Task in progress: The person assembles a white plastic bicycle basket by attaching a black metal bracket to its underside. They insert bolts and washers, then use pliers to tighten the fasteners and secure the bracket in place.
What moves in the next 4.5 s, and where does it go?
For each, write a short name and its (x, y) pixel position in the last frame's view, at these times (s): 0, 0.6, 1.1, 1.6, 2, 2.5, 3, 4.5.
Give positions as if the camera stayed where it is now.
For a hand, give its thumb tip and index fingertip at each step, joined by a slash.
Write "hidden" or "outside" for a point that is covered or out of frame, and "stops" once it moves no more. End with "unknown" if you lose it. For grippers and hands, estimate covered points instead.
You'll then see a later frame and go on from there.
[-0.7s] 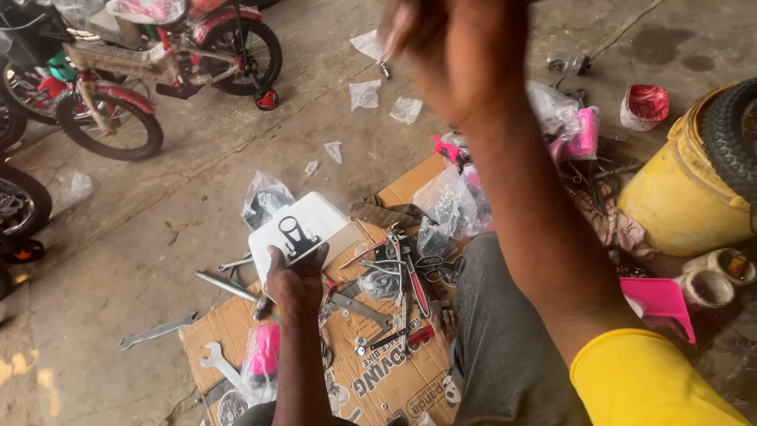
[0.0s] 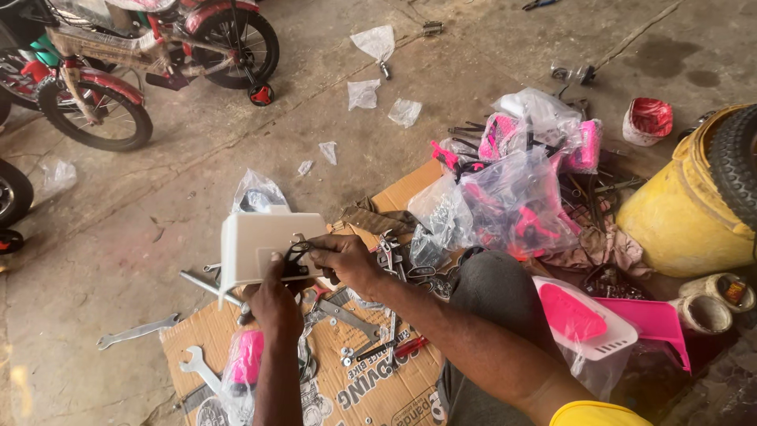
white plastic bicycle basket: (272, 248) (280, 271) (298, 267) (276, 260) (270, 263) (297, 269) (286, 263) (287, 282)
black metal bracket: (295, 259) (282, 266) (313, 278) (294, 276) (288, 276) (313, 286) (305, 275) (312, 302)
small metal wrench: (315, 246) (342, 257) (336, 269) (325, 311) (326, 307) (338, 276) (334, 291) (333, 310)
left hand: (273, 261)/(285, 258) (258, 257)/(277, 258) (293, 265)/(304, 267) (273, 269)/(283, 268) (264, 265)/(276, 266) (298, 270)/(310, 275) (272, 264)/(290, 262) (284, 284)/(300, 285)
right hand: (315, 251)/(306, 244) (342, 261)/(334, 255) (325, 288)/(331, 276) (319, 299)/(318, 306) (326, 295)/(326, 299) (337, 284)/(337, 274) (332, 291)/(334, 292) (326, 314)/(328, 316)

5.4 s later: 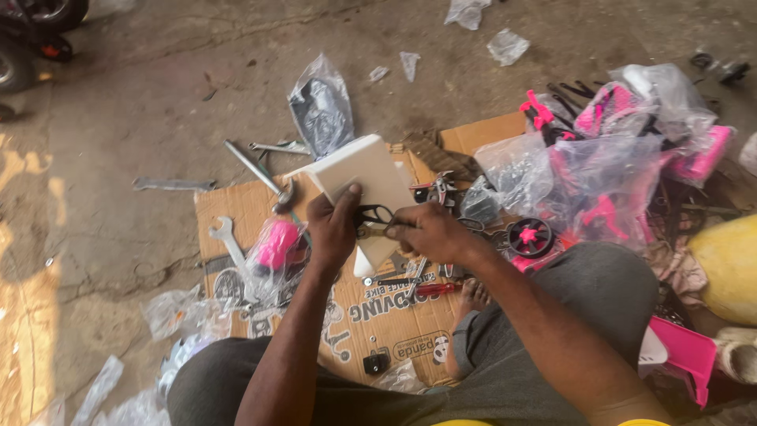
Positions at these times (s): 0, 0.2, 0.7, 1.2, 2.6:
white plastic bicycle basket: (362, 187) (344, 185) (364, 188) (342, 182) (354, 181)
black metal bracket: (370, 217) (360, 204) (372, 219) (347, 203) (354, 207)
small metal wrench: (388, 230) (362, 259) (396, 220) (360, 244) (366, 241)
left hand: (350, 187)/(361, 195) (333, 182)/(345, 188) (359, 190)/(364, 204) (329, 181)/(338, 192) (335, 180)/(342, 187)
right hand: (388, 233)/(391, 238) (368, 250)/(360, 258) (391, 224)/(392, 219) (360, 249)/(357, 264) (368, 241)/(366, 259)

